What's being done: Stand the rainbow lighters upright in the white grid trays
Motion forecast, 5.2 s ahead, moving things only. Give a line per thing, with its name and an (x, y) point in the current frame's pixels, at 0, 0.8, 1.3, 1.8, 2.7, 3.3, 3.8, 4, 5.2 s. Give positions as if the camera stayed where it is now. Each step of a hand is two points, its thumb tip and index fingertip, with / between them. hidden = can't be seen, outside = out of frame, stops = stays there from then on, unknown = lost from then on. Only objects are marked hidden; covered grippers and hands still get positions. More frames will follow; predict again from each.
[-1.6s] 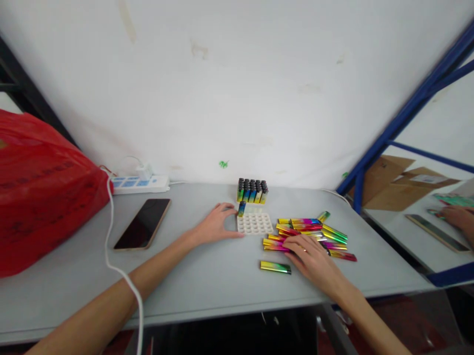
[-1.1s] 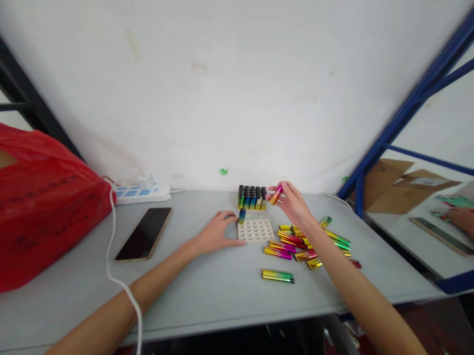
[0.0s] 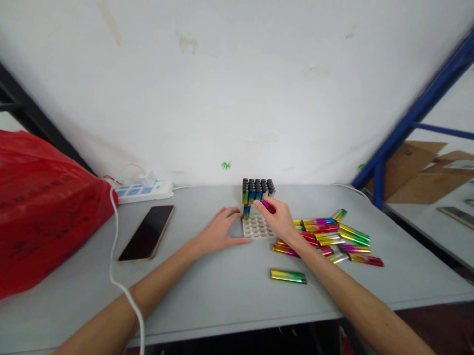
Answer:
pink and gold lighter: (267, 206) (253, 214) (247, 213) (246, 214) (246, 214) (246, 214) (246, 214) (246, 214) hidden
green and gold lighter: (288, 276) (288, 276) (288, 276) (292, 273) (265, 199) (268, 207) (254, 222) (248, 219) (247, 218)
right hand: (256, 203)/(267, 214) (251, 211)/(255, 219) (248, 217)/(252, 215) (292, 276)/(290, 271) (257, 195)/(262, 207) (268, 192)/(262, 214) (249, 214)/(252, 218) (248, 214)/(252, 217) (317, 219)/(304, 214)

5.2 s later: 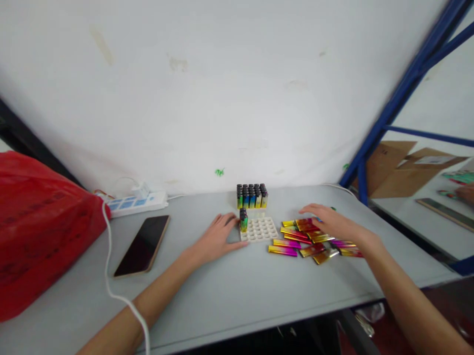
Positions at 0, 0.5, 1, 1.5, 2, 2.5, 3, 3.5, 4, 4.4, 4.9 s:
pink and gold lighter: (308, 220) (297, 208) (267, 203) (265, 213) (261, 212) (249, 227) (248, 226) stops
silver and gold lighter: hidden hidden hidden hidden hidden hidden hidden hidden (335, 235) (311, 212) (262, 210)
right hand: (309, 218)/(297, 215) (299, 208)/(298, 207) (265, 192)/(261, 201) (252, 209)/(264, 223) (251, 211)/(257, 220) (245, 224)/(252, 230) (245, 227)/(250, 227) (292, 218)/(290, 214) (324, 236)/(322, 235) (308, 200)/(305, 201) (258, 206)/(267, 221)

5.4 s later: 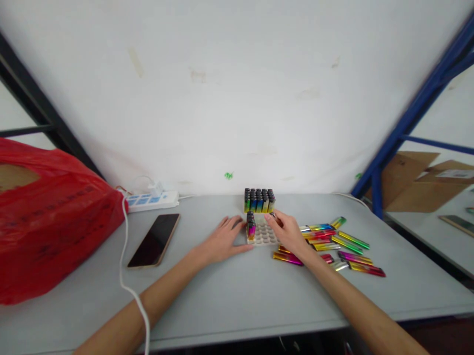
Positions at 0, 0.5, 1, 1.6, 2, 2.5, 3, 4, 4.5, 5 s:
silver and gold lighter: (275, 217) (255, 234) (243, 234) stops
silver and gold lighter: hidden hidden hidden (296, 225) (290, 215) (281, 217) (284, 215) (260, 226) (250, 220) (250, 220)
right hand: (266, 215)/(275, 227) (253, 230)/(260, 239) (264, 224)/(265, 228) (292, 226)/(292, 227) (282, 214)/(280, 215) (280, 207)/(278, 217) (273, 211)/(281, 226) (258, 222)/(260, 229) (271, 222)/(270, 219) (284, 232)/(287, 233)

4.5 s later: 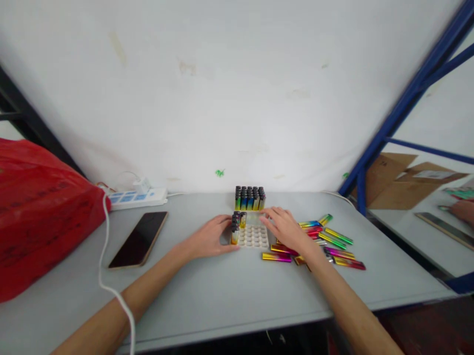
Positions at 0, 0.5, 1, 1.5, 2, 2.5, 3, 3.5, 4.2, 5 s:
red and gold lighter: hidden (283, 226) (273, 216) (272, 220) (263, 206) (250, 222) (241, 219) stops
red and gold lighter: hidden hidden (305, 225) (305, 225) (305, 225) (305, 225) (305, 225) (304, 222) (287, 198) (268, 207)
right hand: (261, 220)/(260, 217) (273, 230)/(277, 231) (267, 212)/(266, 211) (266, 207)/(264, 217) (252, 205)/(261, 217) (244, 213)/(253, 224) (238, 225)/(247, 226) (298, 219)/(302, 216) (287, 193)/(286, 195) (256, 201)/(264, 215)

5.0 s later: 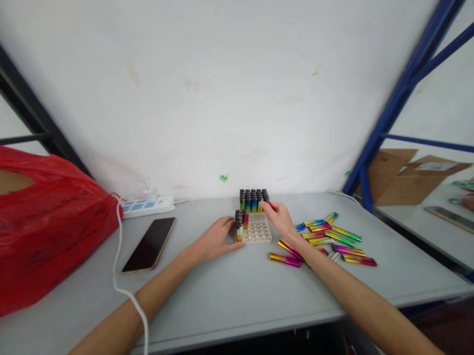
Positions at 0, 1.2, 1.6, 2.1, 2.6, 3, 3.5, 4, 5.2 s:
red and gold lighter: (273, 206) (251, 226) (248, 227) (248, 227) (248, 227) (248, 227) (248, 227) (248, 227) hidden
pink and gold lighter: (290, 250) (290, 250) (290, 250) (286, 240) (287, 233) (273, 201) (271, 208) (271, 214) (251, 230)
right hand: (260, 201)/(269, 215) (247, 229)/(254, 233) (267, 226)/(276, 229) (278, 233)/(281, 233) (276, 231)/(277, 226) (277, 200)/(276, 202) (265, 207)/(265, 205) (260, 209)/(271, 222) (249, 231)/(253, 231)

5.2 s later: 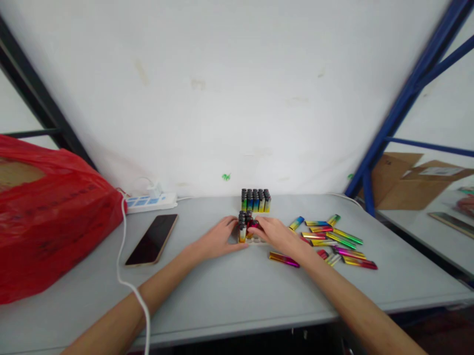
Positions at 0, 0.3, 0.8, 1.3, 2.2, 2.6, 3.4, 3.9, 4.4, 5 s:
green and gold lighter: (341, 241) (341, 241) (337, 238) (334, 236) (295, 200) (271, 203) (261, 228) (252, 232) stops
blue and gold lighter: (295, 224) (295, 224) (295, 224) (295, 224) (295, 224) (295, 224) (295, 224) (295, 224) (291, 218) (278, 204)
right hand: (249, 230)/(254, 230) (247, 233)/(252, 232) (311, 234)/(305, 223) (339, 238)/(335, 239) (293, 183)/(292, 194) (263, 199)/(267, 211) (255, 221)/(267, 230) (246, 237)/(259, 240) (296, 219)/(288, 217) (280, 205)/(280, 203)

